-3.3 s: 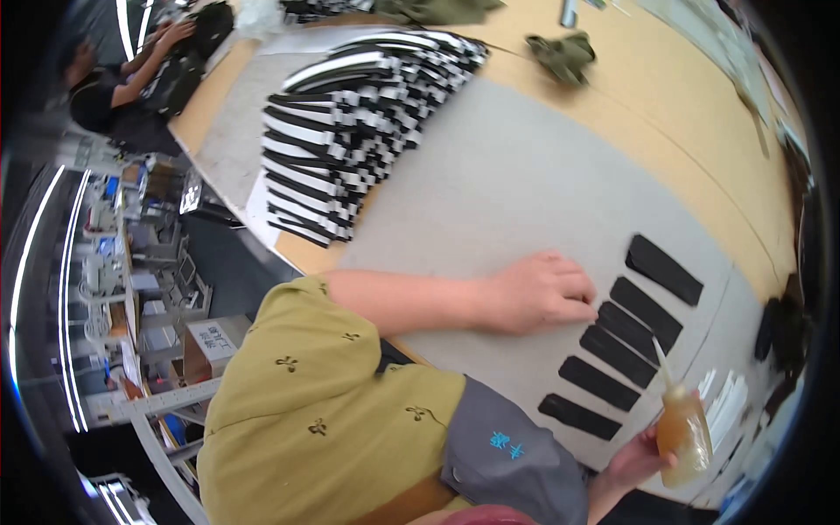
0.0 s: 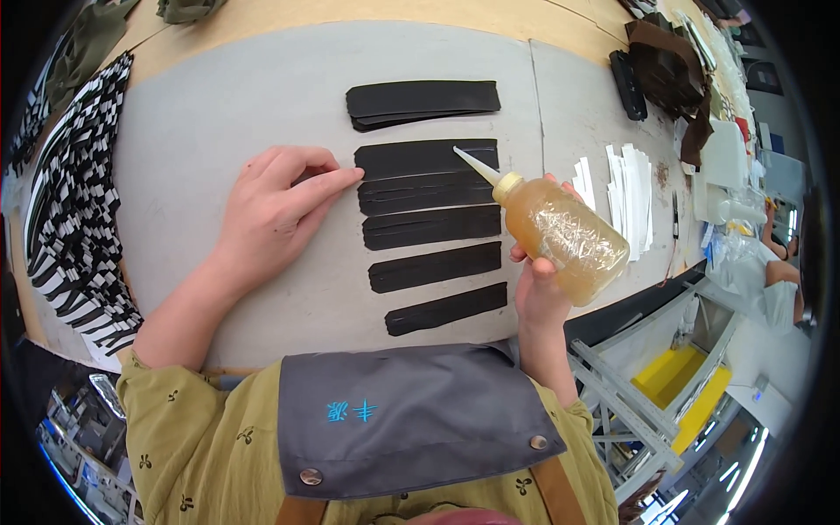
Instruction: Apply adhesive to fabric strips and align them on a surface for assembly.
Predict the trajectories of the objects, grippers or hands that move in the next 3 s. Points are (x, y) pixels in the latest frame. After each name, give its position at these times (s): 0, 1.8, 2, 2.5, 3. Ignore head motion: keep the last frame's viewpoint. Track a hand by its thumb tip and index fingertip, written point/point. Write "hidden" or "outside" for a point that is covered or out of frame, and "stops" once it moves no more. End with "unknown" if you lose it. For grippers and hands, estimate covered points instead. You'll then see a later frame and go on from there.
amber glue squeeze bottle: (562, 236) (585, 248) (565, 247) (493, 248) (524, 266)
right hand: (541, 266)/(563, 182) (555, 272)/(589, 193) (533, 277)/(563, 188) (428, 299)/(490, 173) (448, 302)/(523, 201)

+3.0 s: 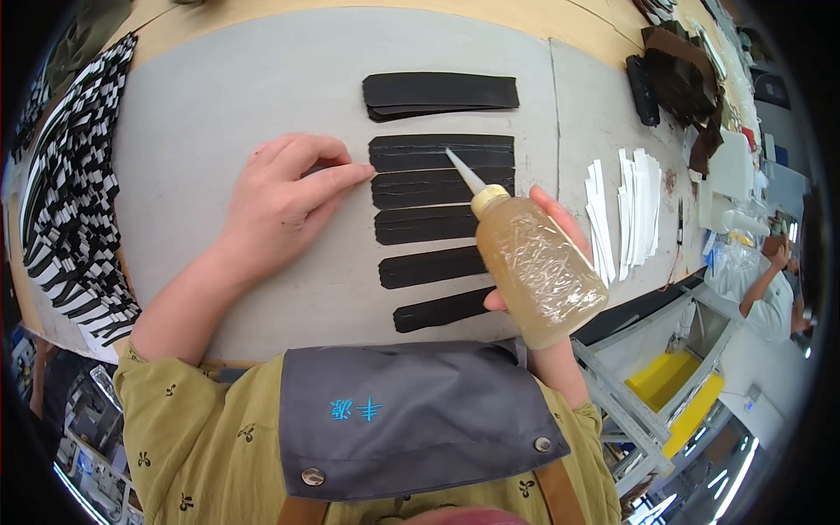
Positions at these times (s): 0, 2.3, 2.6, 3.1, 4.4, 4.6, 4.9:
amber glue squeeze bottle: (538, 266) (680, 238) stops
small bunch of white strips: (598, 220) (598, 220) (595, 215) (589, 213) (483, 319) (463, 317) (444, 335)
white strip: hidden hidden hidden hidden (525, 327) (523, 320) (508, 323)
right hand: (459, 300)/(541, 201) (587, 265)/(606, 257) (585, 250)/(602, 241) (583, 226)/(597, 222) (528, 329)/(494, 311) (528, 317)/(494, 311) (514, 330)/(483, 330)

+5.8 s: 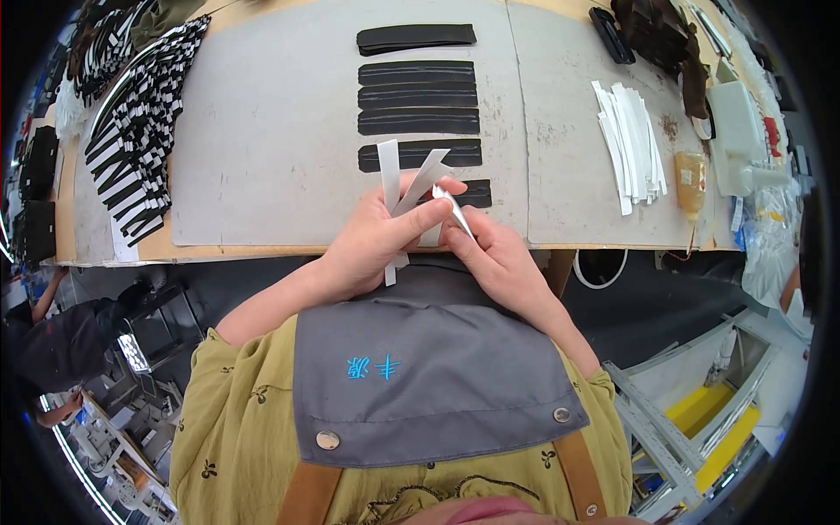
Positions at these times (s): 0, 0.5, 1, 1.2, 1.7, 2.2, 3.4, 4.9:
small bunch of white strips: (402, 203) (417, 193) (379, 190) (404, 211) (347, 265) (339, 257) (341, 244) (425, 235)
white strip: (454, 213) (477, 218) (498, 223) (428, 245) (438, 216) (403, 203) (410, 196) (436, 194)
left hand: (447, 200)/(461, 193) (456, 205)/(474, 200) (419, 200)/(419, 229) (432, 260)/(427, 241) (356, 255)/(380, 228) (356, 253)/(373, 218) (351, 238)/(373, 207) (424, 230)/(463, 206)
right hand: (447, 230)/(449, 243) (466, 221)/(448, 209) (501, 210)/(488, 207) (435, 260)/(450, 230) (448, 218)/(453, 215) (402, 206)/(414, 205) (438, 200)/(456, 201) (489, 235)/(489, 210)

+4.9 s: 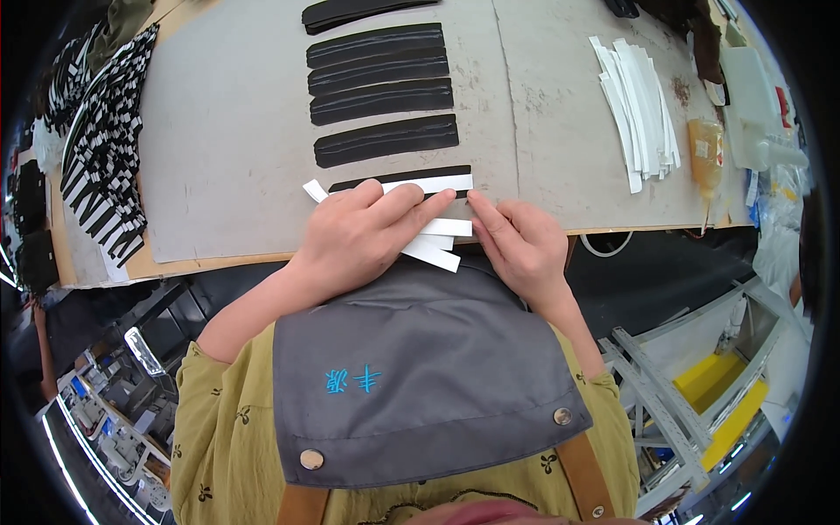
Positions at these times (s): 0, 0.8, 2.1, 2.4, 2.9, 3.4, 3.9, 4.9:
small bunch of white strips: (400, 232) (398, 230) (319, 249) (301, 243) (342, 227) (367, 237) (311, 223) (366, 212)
white strip: hidden hidden hidden hidden hidden hidden (531, 144) (442, 178)
left hand: (401, 224)/(442, 194) (404, 222)/(440, 189) (329, 244)/(342, 210) (313, 236)/(317, 196) (340, 195)/(384, 232) (381, 223)/(410, 263) (315, 219)/(325, 201) (390, 239)/(379, 209)
right hand: (478, 222)/(474, 196) (484, 223)/(469, 201) (388, 231)/(364, 198) (389, 230)/(367, 201) (395, 218)/(409, 193) (398, 189)/(380, 184) (546, 95)/(521, 92) (505, 55)/(480, 29)

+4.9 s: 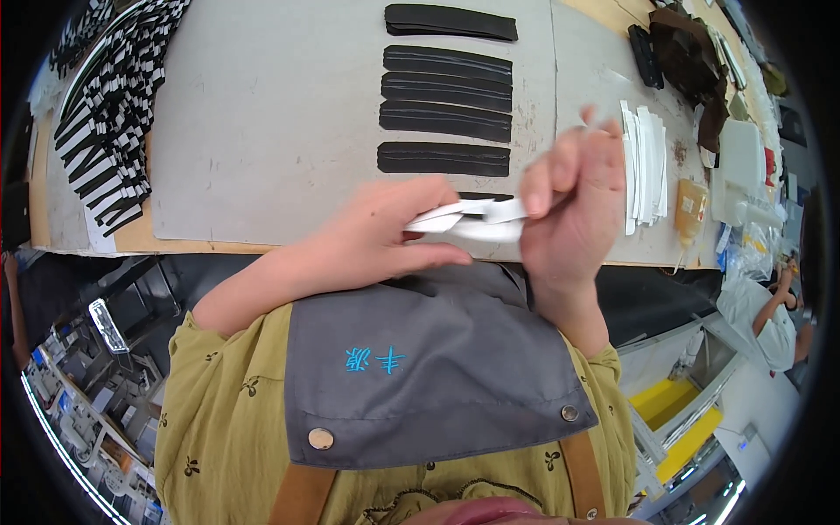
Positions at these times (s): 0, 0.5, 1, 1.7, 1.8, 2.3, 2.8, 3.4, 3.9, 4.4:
small bunch of white strips: (430, 223) (346, 214) (344, 209) (352, 203) (353, 202) (350, 202) (372, 209) (432, 192) (367, 224) (343, 216)
white strip: (514, 210) (445, 167) (443, 167) (441, 169) (443, 168) stops
left hand: (450, 251)/(444, 223) (348, 206)/(372, 187) (351, 202)/(382, 175) (348, 196)/(383, 163) (348, 197)/(382, 163) (347, 194)/(380, 162) (366, 197)/(404, 171) (425, 190)/(474, 160) (360, 215)/(395, 189) (349, 209)/(380, 178)
right hand: (598, 136)/(586, 109) (434, 164)/(444, 162) (423, 162)/(438, 165) (422, 163)/(440, 165) (437, 163)/(455, 165) (467, 159)/(482, 164) (514, 175)/(535, 171) (501, 207)/(500, 179) (487, 205)/(499, 169) (414, 212)/(409, 159)

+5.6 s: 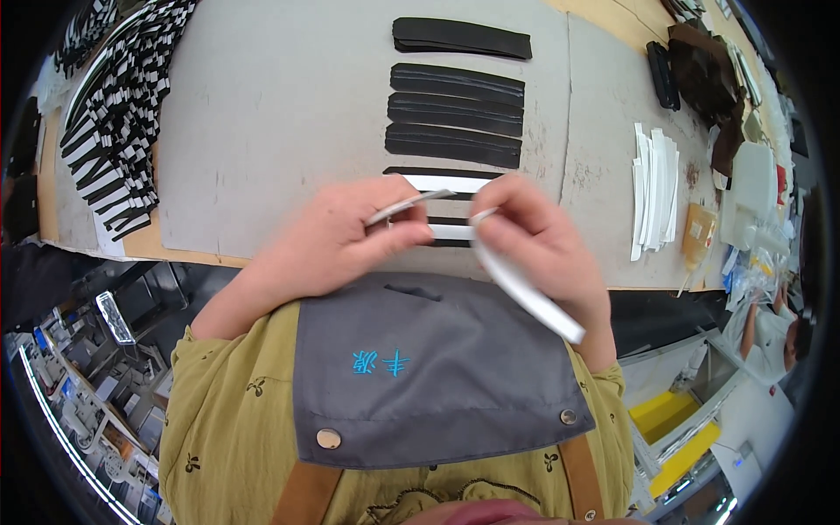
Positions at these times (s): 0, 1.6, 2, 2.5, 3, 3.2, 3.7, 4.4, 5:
small bunch of white strips: (391, 210) (369, 195) (370, 191) (369, 186) (366, 186) (391, 195) (461, 184) (369, 206) (373, 199)
white strip: (518, 285) (451, 155) (453, 156) (455, 152) stops
left hand: (415, 217)/(409, 223) (361, 186)/(391, 159) (360, 184)/(392, 148) (351, 181)/(387, 148) (348, 181)/(387, 147) (378, 185)/(419, 156) (442, 182)/(488, 156) (356, 197)/(389, 166) (365, 198)/(391, 159)
right hand: (488, 220)/(482, 215) (431, 148)/(444, 154) (432, 148)/(446, 155) (481, 148)/(497, 154) (495, 146)/(517, 147) (524, 173)/(541, 170) (505, 208)/(509, 175) (445, 213)/(445, 154) (415, 206)/(406, 137)

